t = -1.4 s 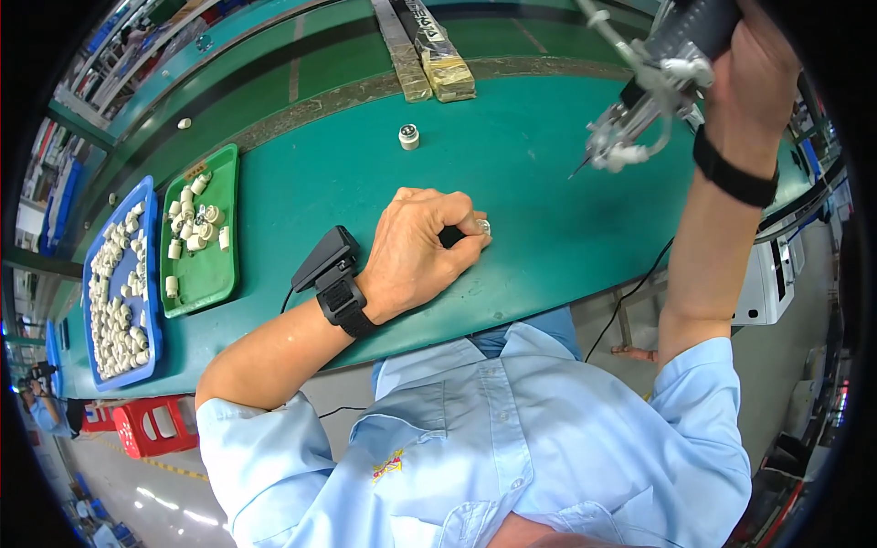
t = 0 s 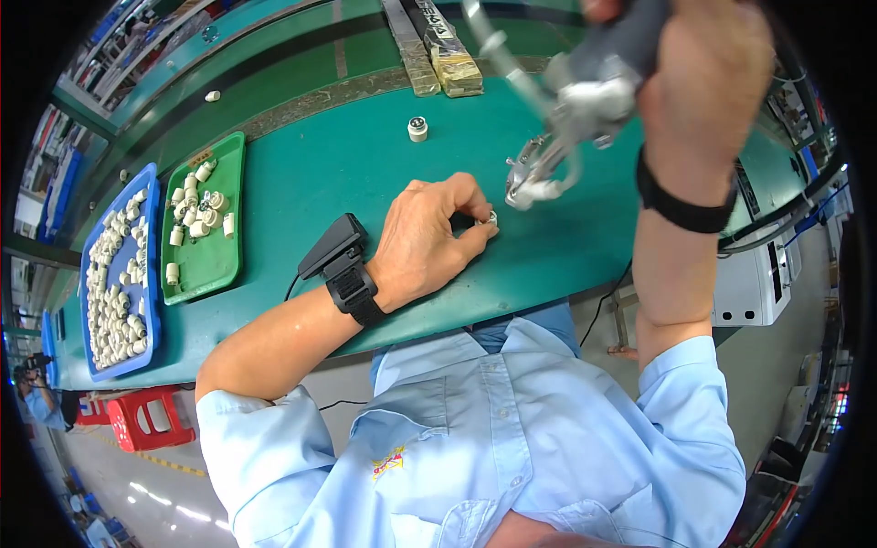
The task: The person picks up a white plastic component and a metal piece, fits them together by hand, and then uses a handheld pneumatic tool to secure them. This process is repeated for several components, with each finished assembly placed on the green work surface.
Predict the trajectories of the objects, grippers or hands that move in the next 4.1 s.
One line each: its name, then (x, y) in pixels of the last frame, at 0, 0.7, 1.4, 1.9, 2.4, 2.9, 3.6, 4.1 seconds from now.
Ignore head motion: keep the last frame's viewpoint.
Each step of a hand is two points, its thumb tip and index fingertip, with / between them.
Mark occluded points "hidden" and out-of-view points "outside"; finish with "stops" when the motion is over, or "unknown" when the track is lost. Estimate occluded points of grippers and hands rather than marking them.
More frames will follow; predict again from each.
grey pneumatic screwdriver: (598, 82) (546, 103) (528, 123) (701, 66) (720, 84) (714, 65) stops
white plastic socket with metal insert: (491, 219) (482, 221) (474, 195) (469, 178) (434, 137) stops
white plastic socket with metal insert: (212, 96) (212, 96) (212, 96) (212, 96) (212, 96) (311, 42) (445, 8) (533, 157)
left hand: (485, 232)/(475, 215) (484, 231)/(473, 197) (479, 236)/(474, 201) (459, 189)/(463, 173) (358, 55)/(341, 41) (305, 63)/(284, 63) (440, 77)/(445, 52) (499, 206)/(503, 158)

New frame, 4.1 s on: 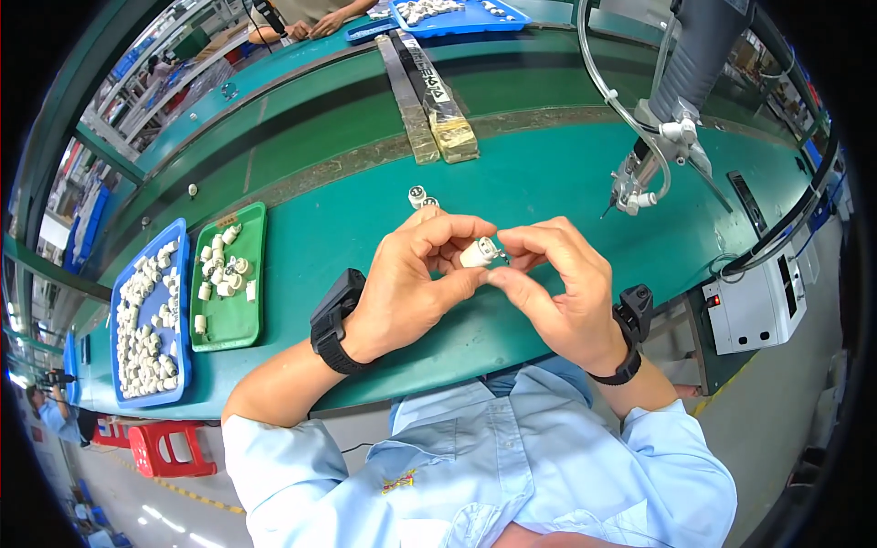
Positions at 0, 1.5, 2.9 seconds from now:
white plastic socket with metal insert: (478, 253) (501, 276) (500, 297)
left hand: (486, 274)/(488, 228) (500, 297)/(493, 272) (514, 323)/(501, 285)
right hand: (499, 273)/(504, 239) (525, 281)/(520, 271) (524, 304)/(517, 296)

